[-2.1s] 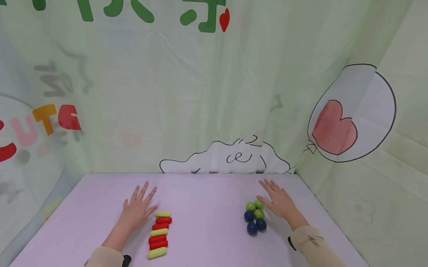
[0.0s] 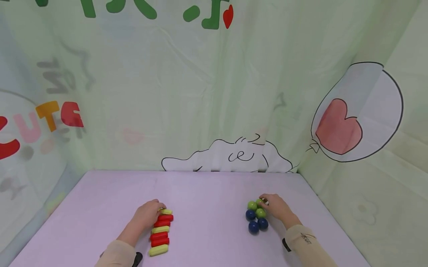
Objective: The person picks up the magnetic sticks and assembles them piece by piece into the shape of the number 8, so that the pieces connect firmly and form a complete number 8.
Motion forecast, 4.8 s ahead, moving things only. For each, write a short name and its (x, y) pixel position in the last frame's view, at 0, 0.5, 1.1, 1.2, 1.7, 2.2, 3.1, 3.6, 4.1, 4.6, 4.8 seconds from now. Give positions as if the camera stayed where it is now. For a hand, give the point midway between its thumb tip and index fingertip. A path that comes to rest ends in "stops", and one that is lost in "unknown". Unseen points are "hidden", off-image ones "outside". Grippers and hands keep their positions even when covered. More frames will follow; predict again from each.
yellow magnetic stick: (165, 212) (166, 211) (172, 208) (173, 208) (181, 210) (188, 210) (198, 211) (201, 210) stops
green magnetic ball: (260, 202) (260, 202) (259, 198) (257, 197) (248, 198) (239, 201) (224, 209) (218, 211) (213, 210) stops
left hand: (173, 212) (174, 211) (180, 209) (182, 209) (190, 210) (196, 209) (205, 209) (209, 209) stops
right hand: (269, 202) (269, 200) (267, 197) (265, 197) (256, 197) (246, 202) (233, 209) (226, 210) (221, 209) stops

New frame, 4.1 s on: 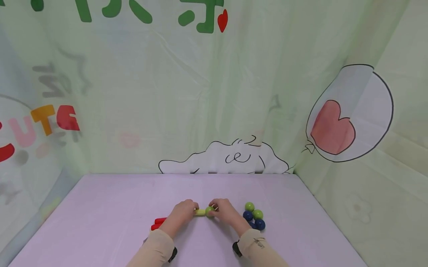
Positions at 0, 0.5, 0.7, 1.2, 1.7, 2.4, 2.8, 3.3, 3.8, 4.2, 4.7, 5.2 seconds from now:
yellow magnetic stick: (199, 212) (199, 212) (199, 213) (199, 213) (199, 214) (194, 219) (196, 219) (197, 222) (196, 221) (191, 221) stops
green magnetic ball: (210, 212) (210, 212) (210, 212) (209, 211) (207, 210) (202, 210) (204, 210) (204, 211) (198, 209) (192, 208) stops
left hand: (206, 212) (206, 212) (206, 212) (206, 213) (206, 213) (210, 207) (214, 207) (215, 209) (209, 207) (204, 206) stops
right hand: (218, 210) (218, 210) (219, 210) (218, 209) (217, 208) (214, 209) (219, 207) (229, 203) (246, 200) (257, 200) (265, 206) (268, 212)

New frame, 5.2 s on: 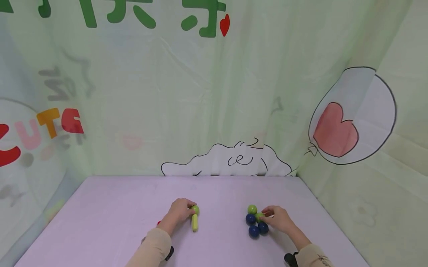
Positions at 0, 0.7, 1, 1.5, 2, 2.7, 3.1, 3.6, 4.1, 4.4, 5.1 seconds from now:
green magnetic ball: (260, 217) (261, 216) (261, 212) (253, 211) (238, 216) (219, 225) (209, 232) (200, 237) (194, 235) (194, 235) (198, 234)
right hand: (271, 215) (273, 214) (272, 211) (265, 211) (249, 215) (230, 224) (220, 229) (211, 234) (206, 234) stops

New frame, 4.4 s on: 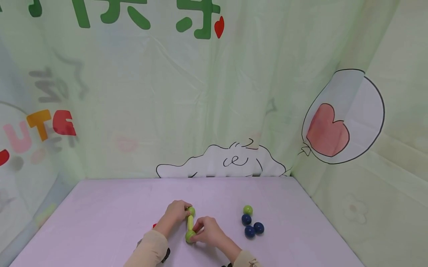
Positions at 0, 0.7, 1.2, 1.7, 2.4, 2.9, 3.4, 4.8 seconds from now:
yellow magnetic stick: (191, 223) (192, 222) (200, 219) (204, 215) stops
green magnetic ball: (191, 237) (194, 235) (210, 226) (215, 215) stops
red magnetic stick: (154, 225) (154, 225) (154, 225) (154, 225) (154, 225) (154, 225) (154, 225) (170, 217)
left hand: (201, 210) (201, 210) (200, 212) (201, 213) (200, 211) (189, 208) (175, 219) (178, 219)
right hand: (202, 235) (204, 234) (219, 224) (225, 214) stops

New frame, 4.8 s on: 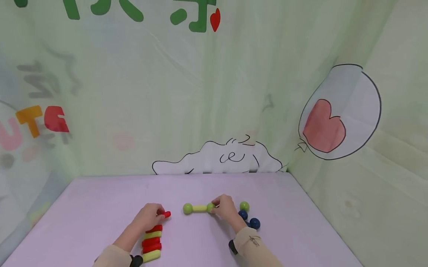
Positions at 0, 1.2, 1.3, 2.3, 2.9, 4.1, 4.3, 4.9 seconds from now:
red magnetic stick: (164, 215) (177, 219) (177, 220) (185, 221) stops
left hand: (174, 215) (186, 218) (187, 218) (194, 218) (196, 217) (196, 217) (196, 217) (193, 210)

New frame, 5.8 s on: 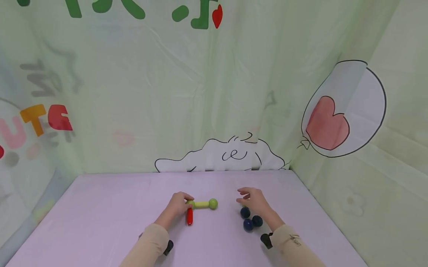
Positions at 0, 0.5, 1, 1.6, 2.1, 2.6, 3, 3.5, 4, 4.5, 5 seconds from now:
green magnetic ball: (247, 204) (247, 204) (246, 202) (241, 198) (228, 206) (216, 218) (208, 224) (200, 229) (192, 230) stops
right hand: (247, 195) (256, 198) (256, 201) (250, 196) (236, 204) (224, 217) (217, 223) (210, 227) (203, 229) stops

